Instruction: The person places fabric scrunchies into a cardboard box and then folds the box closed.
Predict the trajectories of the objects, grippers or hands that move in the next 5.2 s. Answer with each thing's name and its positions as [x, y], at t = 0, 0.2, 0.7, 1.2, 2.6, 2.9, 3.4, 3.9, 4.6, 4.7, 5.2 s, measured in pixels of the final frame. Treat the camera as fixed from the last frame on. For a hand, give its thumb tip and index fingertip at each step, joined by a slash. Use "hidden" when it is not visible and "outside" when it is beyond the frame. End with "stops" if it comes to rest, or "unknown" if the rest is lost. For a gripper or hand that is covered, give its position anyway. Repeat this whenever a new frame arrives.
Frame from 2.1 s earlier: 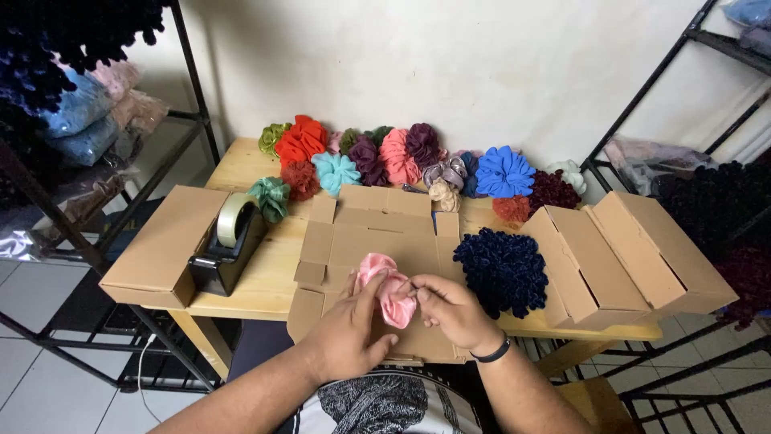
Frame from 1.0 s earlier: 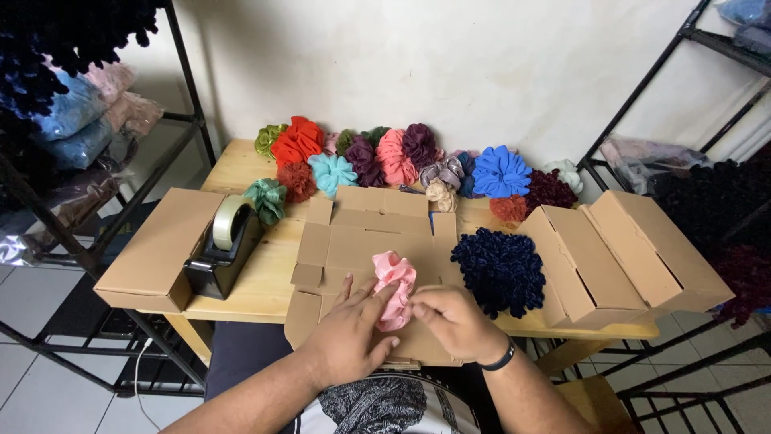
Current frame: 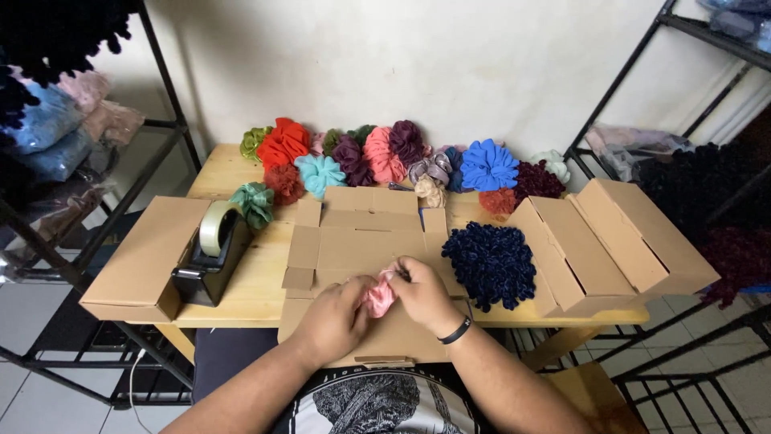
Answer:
pink satin scrunchie: [381, 295] [379, 283] [362, 269] [363, 269] [363, 277] stops
left hand: [365, 308]/[375, 287] [361, 311]/[368, 303] [369, 313]/[364, 282] [370, 307]/[381, 286] [378, 330]/[371, 306] [374, 333]/[373, 299] [375, 331]/[376, 294] [369, 322]/[357, 253] [369, 318]/[364, 253] [372, 323]/[369, 270] [371, 325]/[368, 275]
right hand: [387, 272]/[392, 282] [400, 265]/[392, 267] [382, 280]/[373, 271] [394, 271]/[384, 281] [381, 282]/[395, 302] [375, 285]/[365, 280] [380, 268]/[385, 279] [374, 284]/[371, 284] [374, 283]/[377, 286] [379, 286]/[377, 289] [379, 275]/[376, 279]

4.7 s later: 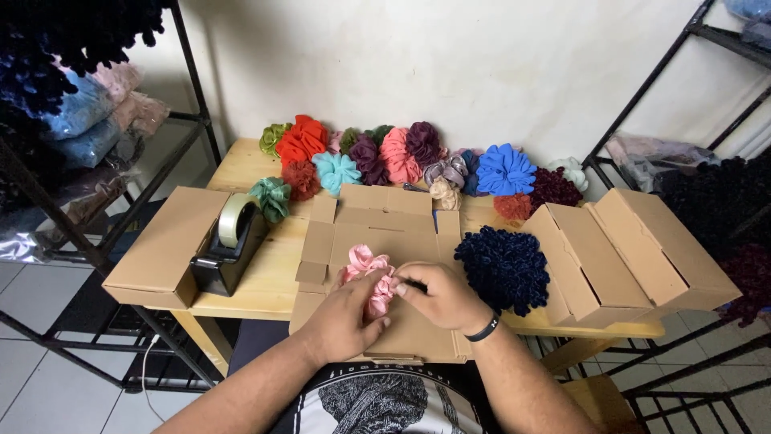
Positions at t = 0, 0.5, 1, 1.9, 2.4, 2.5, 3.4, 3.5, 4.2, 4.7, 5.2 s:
black thread snips: [412, 285] [411, 275] hidden hidden [390, 273] [401, 270] [417, 279] [419, 280] [411, 275] [406, 271] [408, 266]
left hand: [385, 323]/[384, 270] [384, 325]/[383, 274] [389, 330]/[392, 294] [387, 331]/[389, 295] [382, 327]/[381, 307] [385, 325]/[380, 273] [385, 326]/[387, 283] [384, 326]/[388, 283] [381, 322]/[385, 276] [382, 321]/[373, 256] [382, 325]/[384, 288]
right hand: [394, 286]/[392, 289] [394, 275]/[391, 279] [388, 267]/[387, 267] [391, 268]/[404, 284] [374, 273]/[393, 282] [385, 271]/[384, 273] [410, 271]/[402, 278] [404, 276]/[413, 289] [395, 273]/[404, 288] [390, 270]/[396, 281] [392, 262]/[389, 258]

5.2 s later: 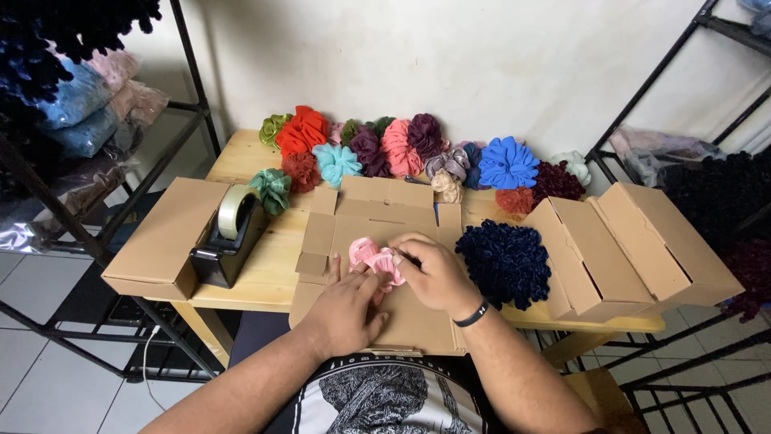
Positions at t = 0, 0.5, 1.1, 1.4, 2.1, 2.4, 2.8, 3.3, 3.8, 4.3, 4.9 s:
black thread snips: [410, 259] hidden hidden hidden hidden hidden [411, 280] [415, 281] [421, 283] [417, 294] [412, 285]
left hand: [383, 318]/[385, 282] [386, 319]/[389, 277] [384, 320]/[382, 260] [386, 322]/[386, 273] [386, 318]/[387, 270] [389, 325]/[387, 298] [390, 322]/[385, 261] [389, 331]/[393, 294] [391, 328]/[387, 279] [395, 330]/[396, 286] [395, 325]/[394, 298]
right hand: [394, 255]/[391, 252] [393, 270]/[406, 283] [398, 269]/[399, 283] [401, 269]/[400, 286] [410, 261]/[400, 266] [400, 266]/[395, 277] [395, 278]/[391, 282] [398, 273]/[394, 271] [402, 278]/[398, 279] [406, 288]/[397, 295] [399, 277]/[395, 285]

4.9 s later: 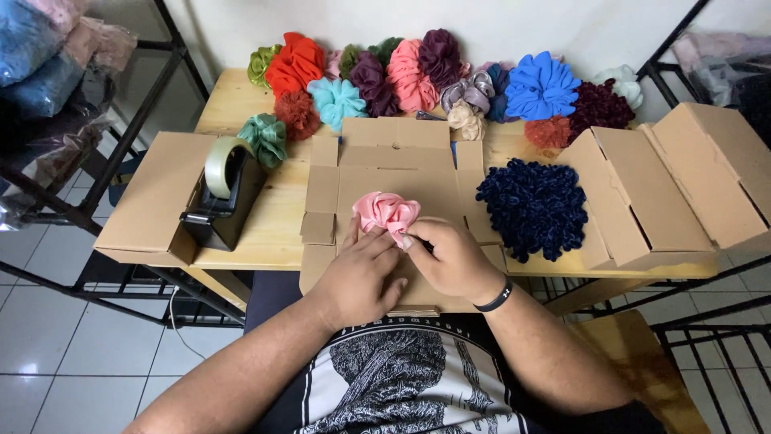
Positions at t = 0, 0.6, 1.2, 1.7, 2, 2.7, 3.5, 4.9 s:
pink satin scrunchie: [387, 215] [386, 218] [404, 239] [400, 236] [400, 237] [396, 231] [403, 231] [389, 224]
black thread snips: [423, 244] [436, 240] [439, 226] [437, 227] [435, 227] [432, 228] hidden hidden
left hand: [407, 285]/[405, 256] [404, 285]/[406, 252] [403, 286]/[402, 241] [410, 290]/[415, 252] [407, 289]/[401, 221] [407, 297]/[419, 255] [408, 297]/[418, 261] [407, 284]/[407, 243]
right hand: [408, 235]/[404, 244] [418, 227]/[412, 247] [423, 225]/[419, 228] [421, 244]/[407, 246] [425, 226]/[406, 217] [414, 224]/[411, 214] [424, 219]/[419, 210] [432, 225]/[409, 227]

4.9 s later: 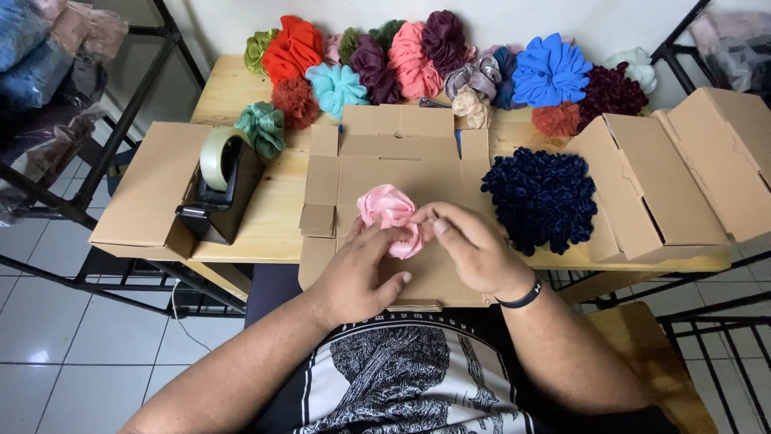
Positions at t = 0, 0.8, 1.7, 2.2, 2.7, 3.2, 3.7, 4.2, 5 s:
black thread snips: hidden hidden hidden [435, 226] [442, 232] [448, 236] [455, 219] [425, 244] [428, 235]
right hand: [435, 219]/[411, 221] [426, 224]/[411, 246] [417, 226]/[413, 254] [415, 226]/[410, 223] [415, 233]/[398, 238] [439, 206]/[431, 215] [469, 184]/[450, 200] [420, 256]/[397, 235] [425, 228]/[408, 234]

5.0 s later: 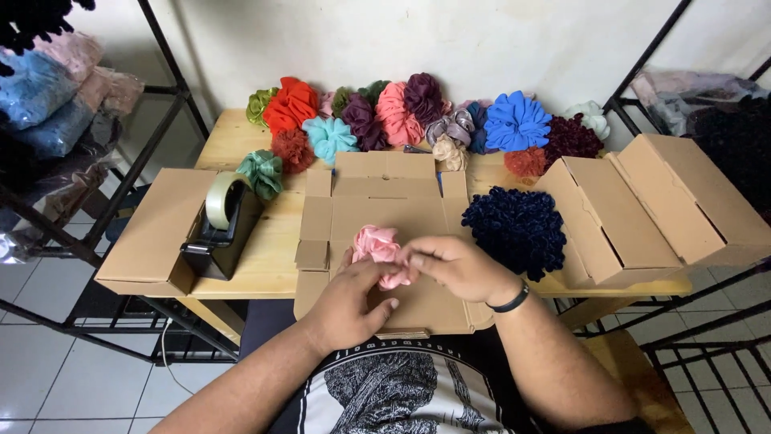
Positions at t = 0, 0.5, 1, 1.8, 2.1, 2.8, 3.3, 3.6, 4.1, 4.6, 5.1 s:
pink satin scrunchie: [382, 252] [383, 253] [383, 247] [387, 268] [388, 278] [390, 261] [346, 241] [344, 211] [338, 196] [355, 198] hidden
navy fluffy scrunchie: [514, 231] [514, 231] [514, 231] [514, 231] [514, 231] [514, 231] [522, 222] [512, 220] [408, 229] [410, 232] [390, 216]
black thread snips: [413, 264] [414, 260] [422, 248] hidden hidden hidden hidden hidden hidden hidden [513, 230]
left hand: [398, 305]/[400, 273] [395, 304]/[378, 236] [400, 310]/[401, 281] [385, 279]/[376, 275] [367, 260]/[376, 254] [351, 247]/[357, 240] [336, 242]/[339, 227] [344, 234]/[342, 206] [346, 201]/[354, 192] [376, 228]/[351, 174] [379, 233]/[376, 195]
right hand: [411, 258]/[395, 264] [404, 258]/[398, 270] [401, 253]/[396, 224] [388, 274]/[390, 233] [398, 254]/[395, 238] [428, 250]/[424, 214] [467, 237]/[472, 204] [501, 249]/[513, 219] [424, 252]/[426, 200] [454, 223]/[468, 178] [395, 227]/[399, 193]

